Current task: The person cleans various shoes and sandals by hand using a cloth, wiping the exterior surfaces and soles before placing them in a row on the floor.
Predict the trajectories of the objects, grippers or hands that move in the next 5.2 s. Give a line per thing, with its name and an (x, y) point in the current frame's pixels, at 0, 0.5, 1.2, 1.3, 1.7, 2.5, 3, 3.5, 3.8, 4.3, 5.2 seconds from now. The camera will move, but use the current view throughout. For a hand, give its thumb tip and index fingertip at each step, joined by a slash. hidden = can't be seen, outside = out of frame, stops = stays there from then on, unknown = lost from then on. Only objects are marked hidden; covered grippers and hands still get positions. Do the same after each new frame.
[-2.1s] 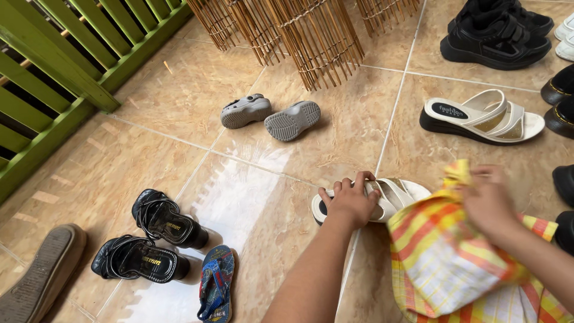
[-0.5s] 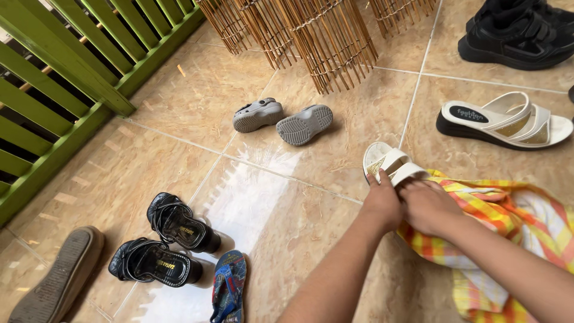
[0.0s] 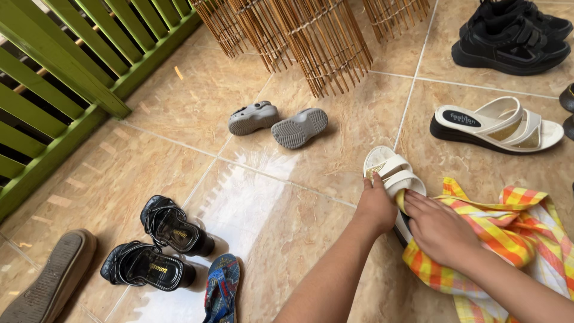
white wedge sandal: (397, 186) (398, 212) (391, 215) (390, 215) (390, 214) (389, 212) (395, 223) (402, 184) (438, 106) (480, 66) (494, 92)
yellow and orange plaid cloth: (498, 242) (508, 257) (497, 241) (500, 243) (501, 244) (512, 247) (493, 238) stops
left hand: (395, 201)/(371, 171) (384, 193)/(399, 189) (394, 222)/(383, 190) (393, 220)/(381, 189) (393, 220)/(382, 190) (389, 219)/(380, 189) (390, 202)/(378, 203) (414, 181)/(414, 180) (454, 103)/(452, 94) (497, 62)/(494, 50) (517, 86)/(495, 87)
right hand: (414, 222)/(407, 200) (491, 247)/(472, 230) (419, 212)/(407, 194) (428, 231)/(411, 208) (424, 231)/(401, 209) (462, 233)/(434, 220) (464, 213)/(455, 211) (440, 192)/(431, 176) (477, 118)/(481, 100) (498, 128)/(543, 95) (502, 144)/(535, 98)

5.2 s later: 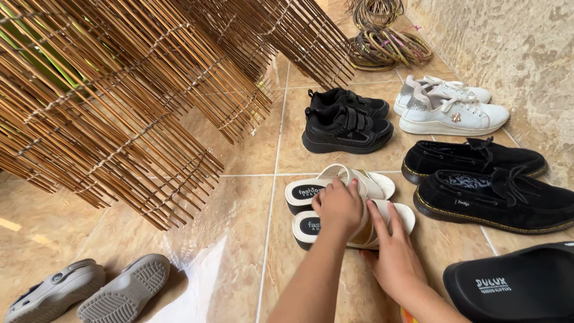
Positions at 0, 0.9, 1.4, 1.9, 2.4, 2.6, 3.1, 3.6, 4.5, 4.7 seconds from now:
white wedge sandal: (356, 227) (357, 219) (347, 221) (351, 239) (349, 240) (351, 239) (343, 239) stops
yellow and orange plaid cloth: (408, 317) (408, 317) (408, 317) (408, 317) (408, 317) (408, 317) outside outside outside outside
left hand: (355, 181)/(340, 180) (369, 211)/(334, 187) (301, 248)/(267, 218) outside/(143, 293) outside/(160, 299) outside/(187, 297) outside outside outside outside
right hand: (364, 253)/(371, 197) (362, 251)/(377, 200) (356, 239)/(385, 184) (347, 267)/(385, 217) (348, 272)/(371, 238) (350, 272)/(370, 245) outside outside outside outside

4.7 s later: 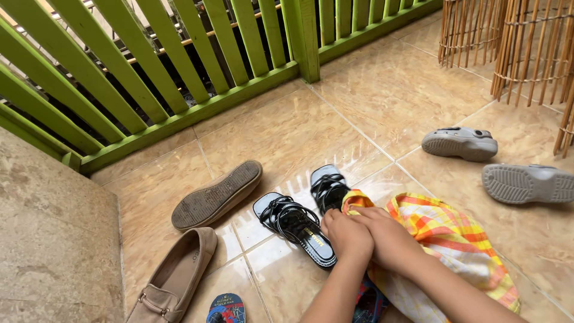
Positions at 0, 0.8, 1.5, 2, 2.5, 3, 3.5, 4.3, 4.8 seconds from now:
yellow and orange plaid cloth: (439, 247) outside outside outside outside outside outside outside outside
black strappy heeled sandal: (332, 195) (486, 247) (488, 252) outside outside outside outside outside outside
left hand: (348, 216)/(336, 209) (463, 270)/(450, 253) (462, 269)/(462, 266) outside outside outside outside outside outside
right hand: (360, 244)/(349, 214) (497, 298)/(475, 265) (522, 318)/(493, 301) outside outside outside outside outside outside

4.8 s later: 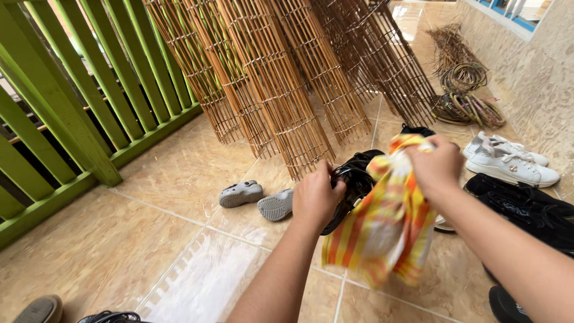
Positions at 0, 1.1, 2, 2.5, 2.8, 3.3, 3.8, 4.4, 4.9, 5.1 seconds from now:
yellow and orange plaid cloth: (384, 215) (341, 236) (319, 212) (362, 224) (383, 247) (413, 280) (408, 289) (410, 283) (368, 266) (369, 296)
black strappy heeled sandal: (352, 184) (303, 189) (275, 176) (322, 189) (339, 201) (381, 223) (374, 220) (352, 218) (339, 206) (352, 218)
left hand: (343, 181)/(330, 174) (297, 183)/(282, 175) (262, 167)/(260, 179) (309, 180)/(306, 189) (325, 200)/(322, 204) (367, 220)/(364, 222) (356, 210)/(356, 222) (338, 213)/(334, 220) (336, 211)/(334, 215) (345, 218)/(332, 215)
right hand: (406, 149)/(418, 145) (322, 170)/(327, 161) (296, 151)/(293, 144) (354, 165)/(358, 155) (382, 195)/(385, 189) (400, 216)/(397, 200) (410, 241)/(402, 233) (417, 237)/(421, 238) (389, 282)/(364, 244) (379, 250)/(359, 219)

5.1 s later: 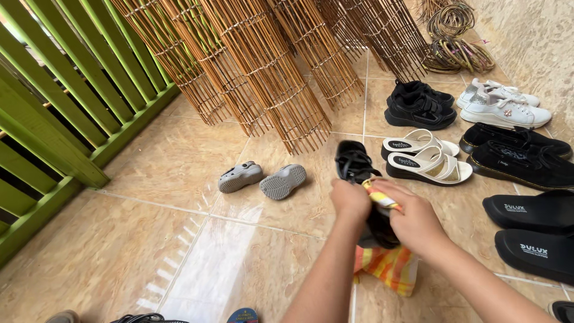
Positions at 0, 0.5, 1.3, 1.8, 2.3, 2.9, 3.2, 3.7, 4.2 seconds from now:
yellow and orange plaid cloth: (386, 256) (360, 256) (360, 256) (360, 256) (360, 256) (360, 256) (360, 256) (360, 256) (397, 281)
black strappy heeled sandal: (363, 184) (405, 171) (450, 197) (431, 200) stops
black strappy heeled sandal: (148, 319) (148, 319) (148, 319) (148, 319) (148, 319) (148, 319) outside outside (285, 261)
left hand: (356, 185)/(342, 183) (384, 172)/(379, 171) (423, 210)/(421, 188) (410, 208)/(412, 185) (407, 208)/(407, 173) (251, 256)/(227, 228) outside (181, 318)/outside (303, 279)/(284, 271)
right hand: (398, 212)/(374, 185) (430, 185)/(441, 168) (457, 212)/(476, 208) (464, 203)/(468, 215) (471, 208)/(471, 213) (306, 203)/(304, 213) (193, 270)/(194, 277) (181, 308)/(177, 309) (344, 250)/(339, 231)

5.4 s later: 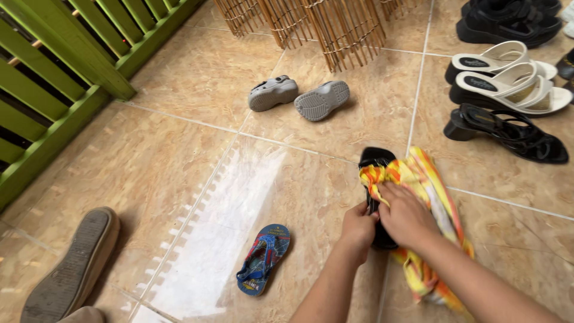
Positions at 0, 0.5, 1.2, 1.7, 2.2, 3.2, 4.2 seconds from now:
yellow and orange plaid cloth: (426, 220) (431, 242) (436, 260) (470, 220) (469, 230) (499, 239) (503, 243)
black strappy heeled sandal: (378, 196) (380, 186) (375, 180) (407, 196) (385, 208) stops
left hand: (380, 215)/(383, 203) (374, 206)/(379, 197) (364, 199)/(355, 188) (417, 218)/(388, 181) (392, 207)/(384, 194) (421, 227)/(401, 181) (411, 218)/(397, 181)
right hand: (384, 201)/(382, 183) (399, 266)/(389, 242) (461, 252)/(448, 248) (521, 196)/(514, 182) (409, 214)/(410, 192) (443, 205)/(442, 195) (432, 237)/(430, 211)

